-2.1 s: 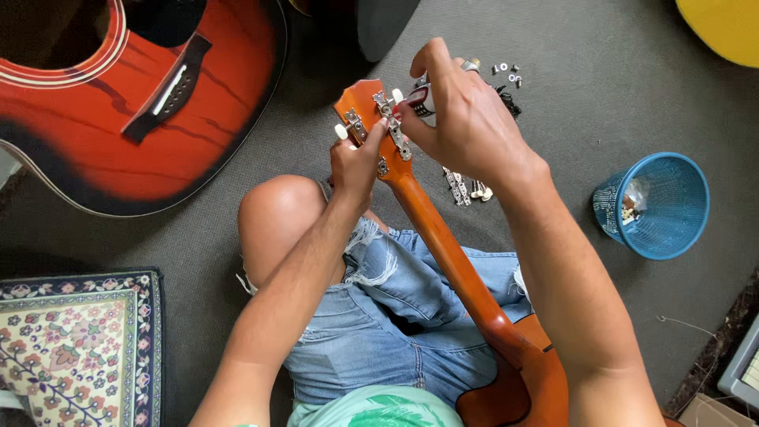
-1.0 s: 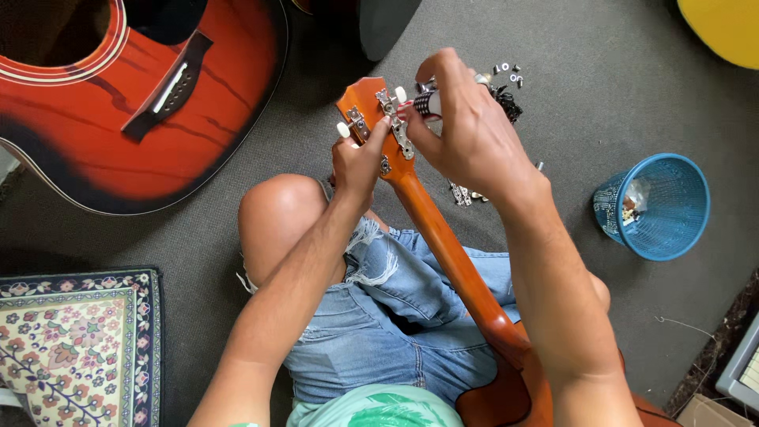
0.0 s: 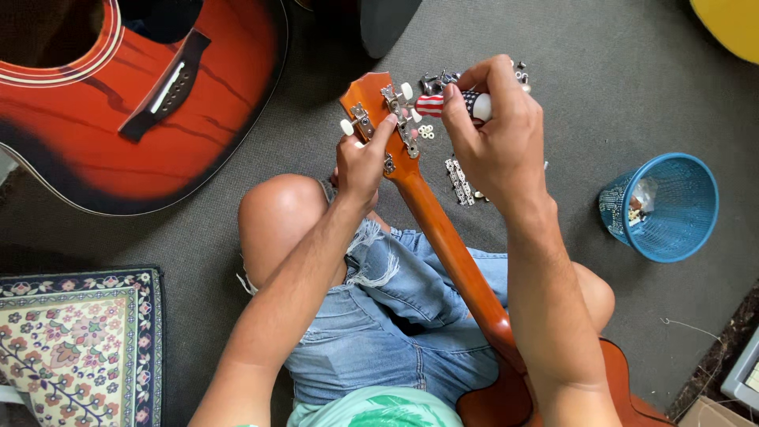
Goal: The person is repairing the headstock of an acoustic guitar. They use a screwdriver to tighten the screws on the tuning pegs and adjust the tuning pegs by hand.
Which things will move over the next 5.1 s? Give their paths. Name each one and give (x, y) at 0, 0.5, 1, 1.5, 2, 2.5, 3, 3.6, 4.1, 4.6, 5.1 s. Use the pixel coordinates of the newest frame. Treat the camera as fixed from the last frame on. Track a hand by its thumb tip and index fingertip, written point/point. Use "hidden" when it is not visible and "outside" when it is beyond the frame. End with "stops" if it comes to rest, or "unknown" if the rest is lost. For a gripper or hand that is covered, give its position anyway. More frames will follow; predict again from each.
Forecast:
stars-and-stripes screwdriver: (446, 106) (436, 106) (432, 104) (421, 103) (421, 97) (417, 99) (420, 98) (422, 96) (428, 100) (423, 100) (420, 99)
left hand: (390, 117)/(399, 112) (387, 113)/(395, 124) (388, 111)/(397, 130) (388, 112)/(383, 152) (385, 112)/(378, 155) (390, 112)/(389, 149) (393, 113)/(386, 155) (392, 112)/(373, 158) stops
right hand: (449, 88)/(463, 93) (437, 92)/(453, 96) (433, 91)/(451, 94) (401, 92)/(432, 95) (393, 107)/(426, 74) (407, 88)/(433, 76) (417, 108)/(434, 77) (420, 103)/(426, 72) (412, 97)/(436, 78) (419, 100)/(433, 78) (425, 119)/(430, 69)

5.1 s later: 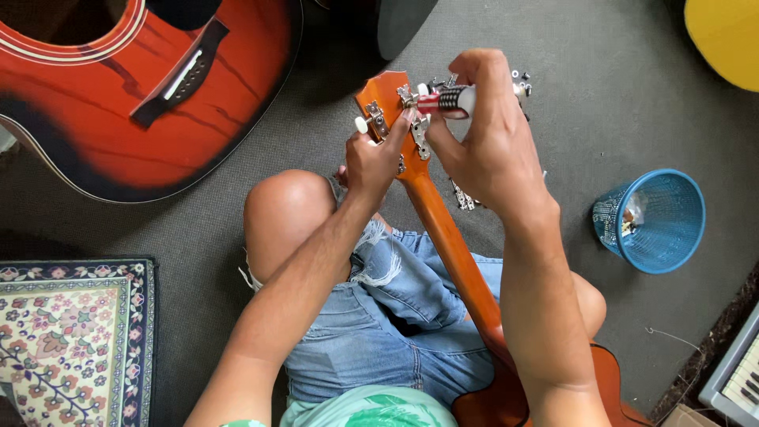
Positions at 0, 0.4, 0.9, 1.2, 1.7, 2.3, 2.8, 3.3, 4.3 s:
stars-and-stripes screwdriver: (442, 102) (445, 98) (445, 98) (446, 99) (447, 99) (450, 103) (453, 103) (450, 104) (447, 117)
left hand: (408, 113)/(387, 158) (406, 113)/(399, 151) (405, 114)/(393, 155) (407, 111)/(388, 149) (408, 111)/(393, 155) (410, 112)/(397, 154) (410, 112)/(407, 146) (410, 113)/(391, 157) (411, 116)/(409, 137)
right hand: (445, 122)/(455, 73) (424, 91)/(459, 75) (436, 96)/(453, 73) (435, 92)/(455, 75) (440, 106)/(459, 73) (443, 105)/(463, 73) (427, 98)/(469, 74) (437, 109)/(458, 80) (418, 115)/(426, 105)

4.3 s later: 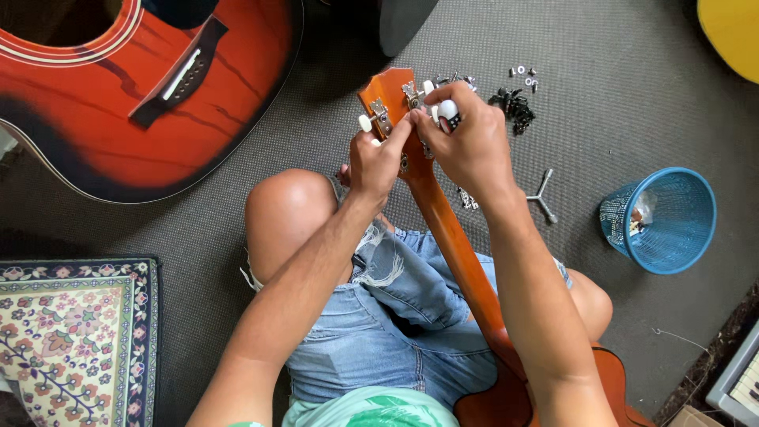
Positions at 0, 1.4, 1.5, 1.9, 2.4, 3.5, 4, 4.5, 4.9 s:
left hand: (412, 116)/(411, 137) (411, 115)/(410, 113) (411, 116)/(412, 120) (411, 119)/(410, 115) (410, 125)/(408, 124) (411, 118)/(412, 119) stops

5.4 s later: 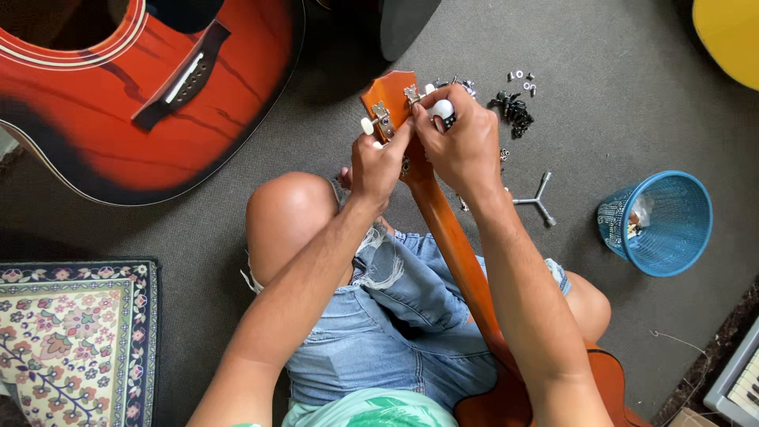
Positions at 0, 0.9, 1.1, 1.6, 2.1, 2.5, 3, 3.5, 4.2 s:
orange-brown acoustic guitar: (479, 297) (485, 304) (496, 312) (513, 306) (512, 305) (492, 305) (482, 301) (482, 300) (496, 315)
stars-and-stripes screwdriver: (445, 116) (544, 88) (548, 106) (486, 154) (505, 140) (495, 109) (442, 120) (444, 120) (518, 111)
left hand: (413, 119)/(416, 124) (415, 119)/(418, 108) (414, 119)/(417, 107) (436, 112)/(429, 127) (447, 105)/(436, 125) (412, 118)/(405, 148) (407, 138)/(408, 135) (407, 138)/(408, 128) (413, 126)/(418, 129)
right hand: (420, 105)/(426, 104) (513, 78)/(514, 82) (521, 103)/(522, 102) (469, 163)/(470, 160) (484, 146)/(483, 142) (455, 102)/(459, 104) (415, 112)/(423, 104) (420, 109)/(426, 105) (494, 106)/(496, 112)

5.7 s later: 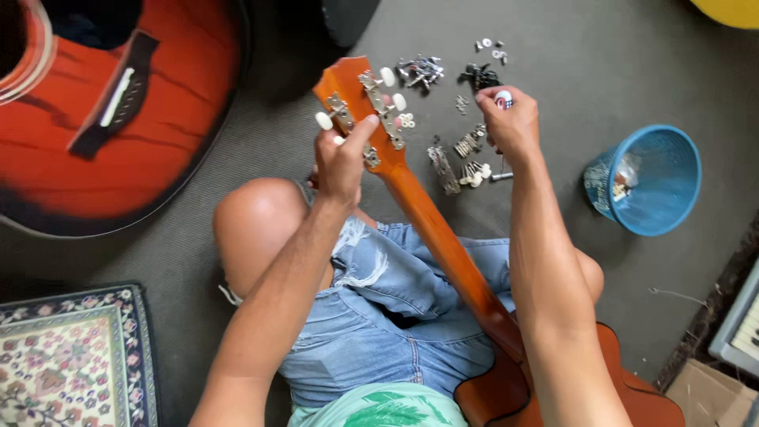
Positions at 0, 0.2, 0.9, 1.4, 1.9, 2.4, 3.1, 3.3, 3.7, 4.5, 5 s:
orange-brown acoustic guitar: (478, 297) (474, 292) (471, 293) (466, 293) (466, 291) (470, 291) (492, 304) (489, 302) (490, 304) (482, 295) (473, 297)
stars-and-stripes screwdriver: (503, 102) (470, 81) (425, 95) (433, 105) (420, 109) (424, 109) (524, 117) (520, 123) (481, 137) (521, 99) (423, 122)
left hand: (395, 108)/(375, 114) (373, 119)/(350, 151) (383, 114)/(373, 113) (384, 111)/(371, 118) (378, 121)/(370, 110) (375, 129)/(364, 120) (388, 103)/(383, 119) (369, 110)/(375, 107) (375, 109)/(376, 112) (381, 106)/(378, 114) (375, 106)/(373, 111)
right hand: (480, 103)/(479, 98) (431, 77)/(436, 84) (389, 92)/(388, 86) (404, 90)/(385, 80) (396, 103)/(370, 92) (403, 98)/(381, 87) (495, 112)/(498, 102) (485, 118)/(499, 112) (465, 149)/(467, 143) (499, 105)/(500, 83) (389, 113)/(388, 102)

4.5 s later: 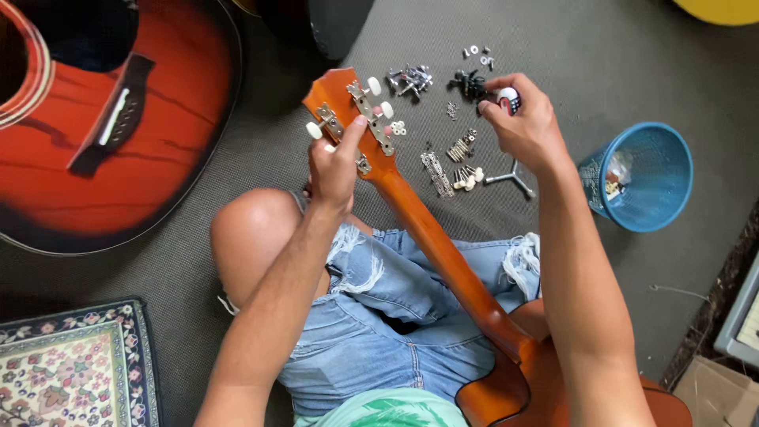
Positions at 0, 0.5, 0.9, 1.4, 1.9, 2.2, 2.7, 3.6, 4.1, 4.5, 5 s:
orange-brown acoustic guitar: (474, 297) (467, 299) (458, 295) (461, 293) (476, 305) (491, 316) (500, 333) (507, 341) (508, 331) (503, 323) (495, 320)
stars-and-stripes screwdriver: (506, 103) (410, 129) (392, 131) (444, 168) (483, 215) (477, 231) (476, 279) (499, 310) (517, 258) (579, 150) (507, 131)
left hand: (368, 116)/(366, 123) (363, 116)/(362, 121) (359, 125)/(359, 132) (354, 131)/(348, 140) (348, 111)/(317, 99) (338, 102)/(333, 91) (312, 89)/(307, 87) (400, 108)/(395, 123) (409, 110)/(404, 128) (411, 113)/(406, 131) (415, 122)/(410, 127)
right hand: (486, 111)/(486, 89) (376, 122)/(375, 111) (360, 125)/(358, 112) (415, 165)/(410, 144) (456, 212)/(456, 195) (454, 235)/(467, 235) (457, 293)/(478, 285) (486, 323)/(498, 314) (504, 269)/(513, 246) (562, 138)/(582, 101) (505, 121)/(517, 111)

